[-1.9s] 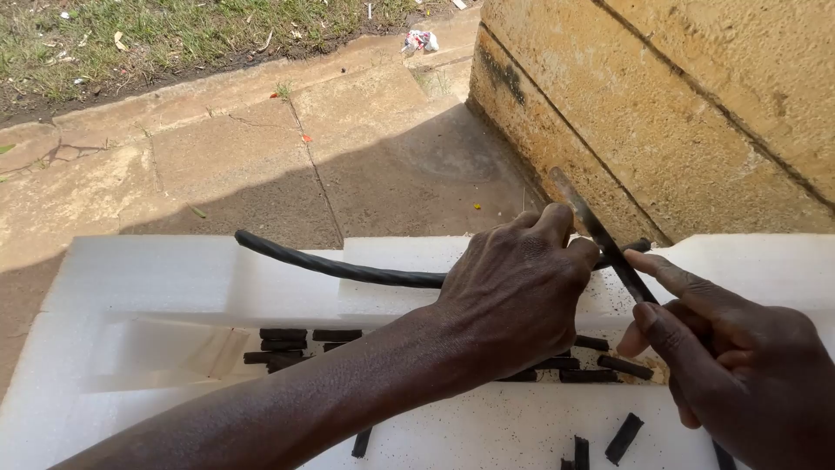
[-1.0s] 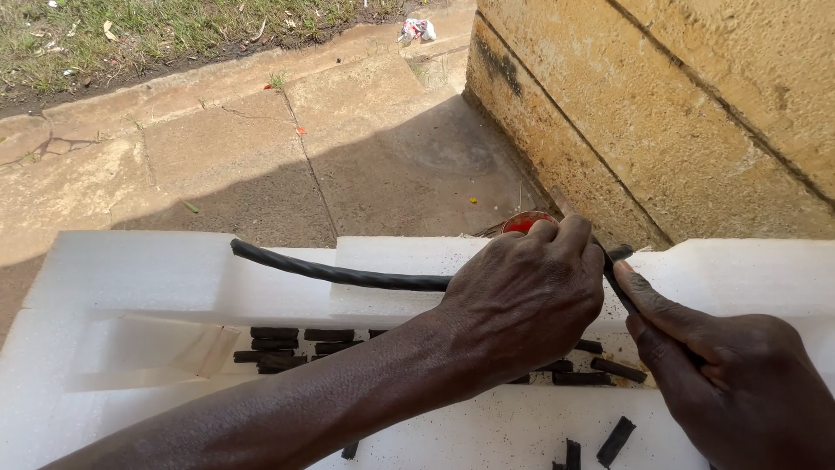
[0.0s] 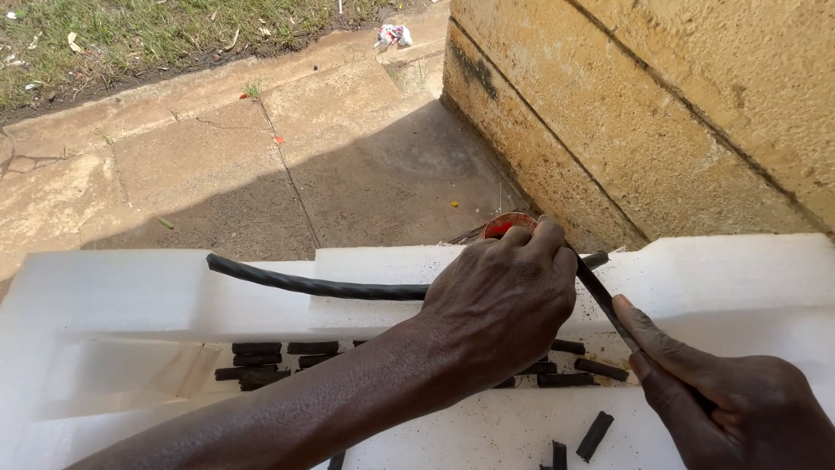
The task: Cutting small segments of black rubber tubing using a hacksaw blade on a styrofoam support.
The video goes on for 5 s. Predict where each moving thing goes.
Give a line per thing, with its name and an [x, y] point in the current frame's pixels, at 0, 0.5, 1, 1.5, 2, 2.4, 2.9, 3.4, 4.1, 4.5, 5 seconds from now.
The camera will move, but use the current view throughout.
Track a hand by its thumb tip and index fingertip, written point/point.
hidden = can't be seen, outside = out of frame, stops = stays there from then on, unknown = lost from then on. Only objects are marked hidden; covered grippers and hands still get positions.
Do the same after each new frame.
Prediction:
long black rubber tube: [398, 292] [400, 283] [401, 286] [401, 285] [398, 289] [402, 286] [395, 275] [382, 293] [393, 289] [394, 293] [398, 295]
hacksaw blade: [624, 329] [623, 330] [616, 330] [614, 321] [615, 323] [615, 314] [629, 344] [645, 349] [637, 353] [615, 310] [633, 315]
left hand: [541, 279]/[547, 285] [536, 272]/[544, 275] [541, 272]/[548, 274] [536, 271]/[548, 271] [532, 282]/[549, 282] [534, 278]/[548, 281] [523, 265]/[540, 267] [510, 275]/[530, 270] [522, 287]/[537, 265] [532, 283]/[536, 264] [548, 279]/[551, 262]
right hand: [648, 370]/[622, 296] [640, 362]/[620, 294] [623, 357]/[608, 287] [626, 350]/[601, 281] [619, 350]/[593, 278] [611, 325]/[581, 260] [635, 372]/[612, 299] [661, 388]/[634, 304] [646, 385]/[630, 315] [609, 326]/[592, 258] [637, 342]/[622, 273]

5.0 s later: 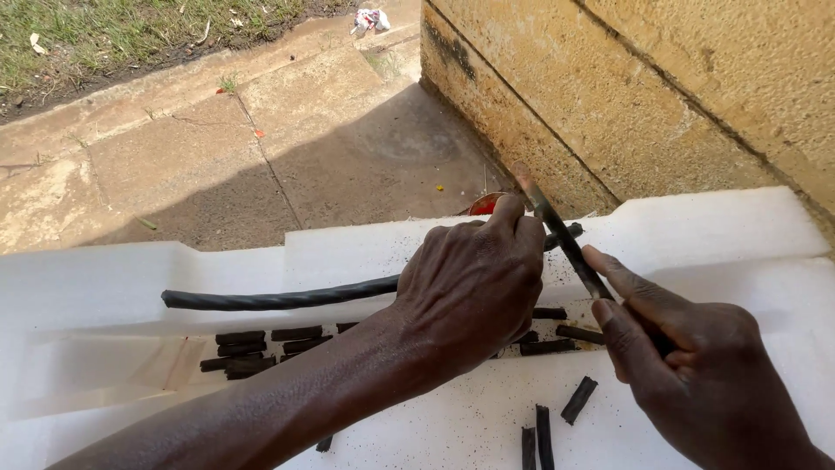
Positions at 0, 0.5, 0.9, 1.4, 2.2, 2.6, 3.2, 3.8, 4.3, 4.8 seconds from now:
hacksaw blade: [600, 290] [592, 310] [571, 281] [570, 275] [599, 312] [602, 315] [607, 326] [606, 327] [601, 324] [602, 335]
left hand: [516, 261]/[518, 244] [526, 264]/[515, 253] [516, 256]/[512, 253] [519, 251]/[513, 252] [524, 273]/[521, 260] [529, 239]/[512, 262] [525, 239]/[510, 264] [526, 234]/[507, 260] [521, 234]/[505, 260] [526, 240]/[504, 259]
right hand: [605, 315]/[588, 249] [608, 339]/[581, 264] [571, 295]/[545, 236] [561, 281]/[533, 226] [607, 336]/[584, 269] [609, 341]/[585, 272] [618, 354]/[595, 283] [620, 352]/[598, 283] [610, 350]/[589, 289] [615, 365]/[593, 292]

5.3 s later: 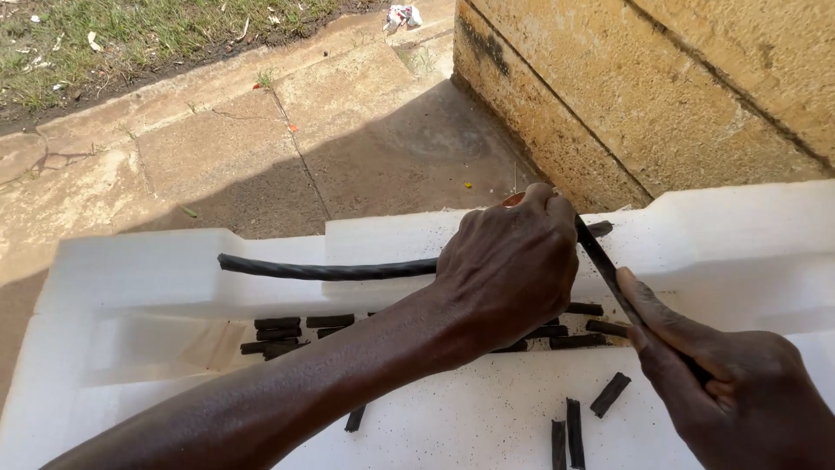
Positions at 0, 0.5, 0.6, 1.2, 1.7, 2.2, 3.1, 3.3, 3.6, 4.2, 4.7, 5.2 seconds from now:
long black rubber tube: [411, 268] [418, 271] [418, 268] [396, 268] [402, 267] [415, 267] [404, 252] [419, 263] [406, 267] [394, 263] [416, 263] [404, 264]
hacksaw blade: [635, 317] [649, 325] [648, 318] [621, 280] [623, 304] [630, 306] [620, 266] [619, 284] [618, 296] [610, 284] [623, 278] [626, 306]
left hand: [555, 239]/[545, 247] [564, 245]/[550, 249] [565, 246]/[556, 248] [554, 252]/[552, 249] [553, 236]/[548, 244] [579, 252]/[560, 250] [528, 239]/[544, 230] [552, 229]/[554, 217] [536, 239]/[542, 245] [541, 239]/[535, 239] [557, 245]/[552, 250] [554, 230]/[544, 241]
right hand: [642, 341]/[627, 271] [661, 337]/[637, 271] [659, 330]/[642, 267] [611, 277]/[580, 220] [619, 315]/[593, 252] [626, 316]/[605, 250] [599, 264]/[585, 202] [609, 282]/[599, 221] [626, 302]/[603, 250] [607, 280]/[574, 223] [616, 276]/[586, 230] [620, 312]/[602, 253]

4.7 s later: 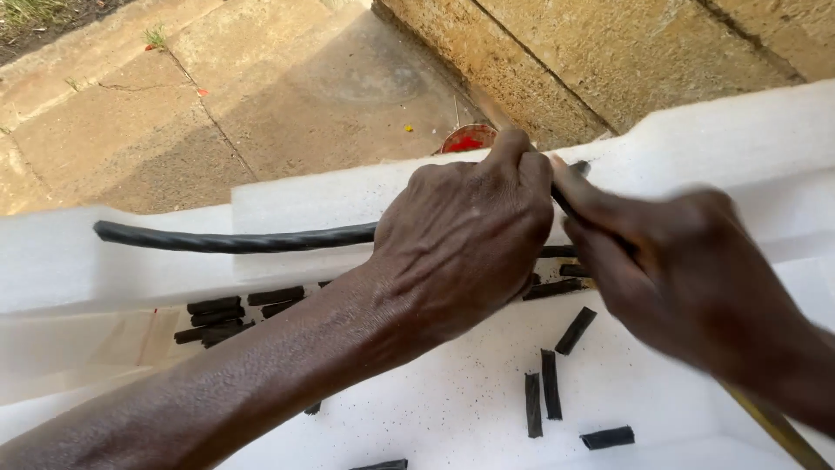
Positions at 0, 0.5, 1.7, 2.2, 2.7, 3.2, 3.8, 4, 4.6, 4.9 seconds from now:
long black rubber tube: [346, 235] [333, 239] [355, 234] [343, 232] [353, 234] [348, 227] [316, 259] [284, 289] [541, 258] [193, 378]
hacksaw blade: [590, 225] [595, 258] [589, 237] [590, 244] [589, 234] [594, 265] [516, 411] [533, 424] stops
left hand: [512, 193]/[507, 200] [507, 175]/[498, 190] [510, 198]/[520, 196] [501, 183]/[513, 179] [517, 196]/[522, 186] [504, 193]/[514, 181] [548, 215]/[505, 256] [524, 227]/[481, 260] [504, 246]/[530, 272] [497, 221]/[524, 255]
right hand: [582, 223]/[543, 170] [589, 265]/[564, 197] [562, 226]/[541, 168] [575, 240]/[564, 174] [554, 227]/[551, 173] [573, 262]/[565, 189] [562, 464]/[518, 397] [551, 342]/[547, 288] [532, 245]/[500, 228] [527, 245]/[519, 216]

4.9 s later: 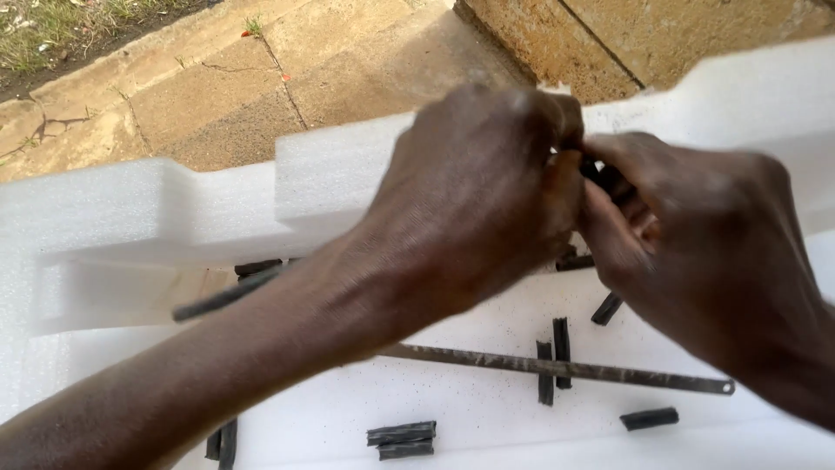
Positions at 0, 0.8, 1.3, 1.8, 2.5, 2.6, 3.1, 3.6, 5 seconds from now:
long black rubber tube: [254, 282] [362, 229] [508, 131] [534, 173] [528, 155] [524, 171] [572, 303] [546, 277] [579, 212]
left hand: [554, 149]/[577, 190] [634, 231]/[613, 235] [558, 127]/[495, 156] [537, 182]/[512, 205] [546, 162]/[503, 189] [533, 181]/[500, 207] [478, 318]/[504, 334] [524, 249]/[472, 268] [548, 223]/[532, 234]
right hand: [580, 187]/[573, 158] [670, 229]/[675, 176] [553, 137]/[567, 111] [568, 179]/[604, 213] [548, 240]/[585, 227] [560, 217]/[589, 217] [566, 245]/[582, 242] [543, 296]/[590, 303] [532, 383]/[535, 374]

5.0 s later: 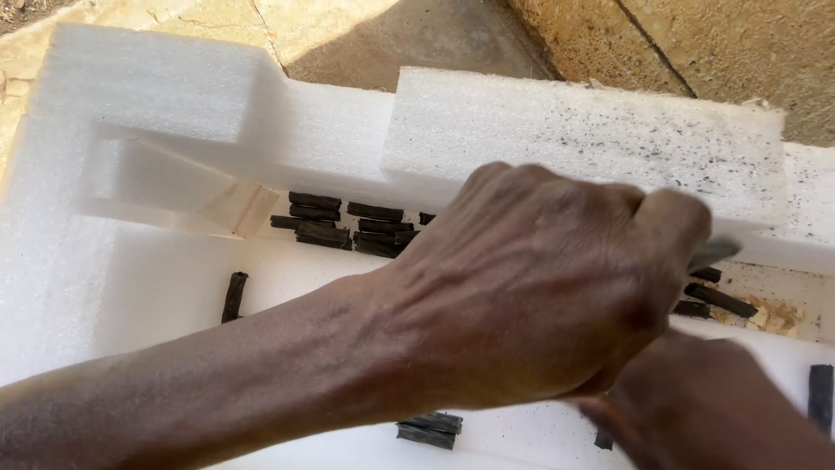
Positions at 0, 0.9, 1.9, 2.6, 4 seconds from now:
long black rubber tube: [707, 253] [693, 138] [704, 130] [385, 358] [371, 368]
hacksaw blade: hidden [806, 224] [728, 233] [701, 248] [717, 224]
left hand: [659, 261]/[633, 272] [682, 154]/[652, 134] [646, 175]/[643, 152] [633, 165]/[620, 154] [657, 149]/[635, 156]
right hand: [572, 402]/[572, 389] [777, 251]/[746, 306] [727, 241]/[700, 157] [695, 237]/[664, 172] [680, 223]/[651, 165]

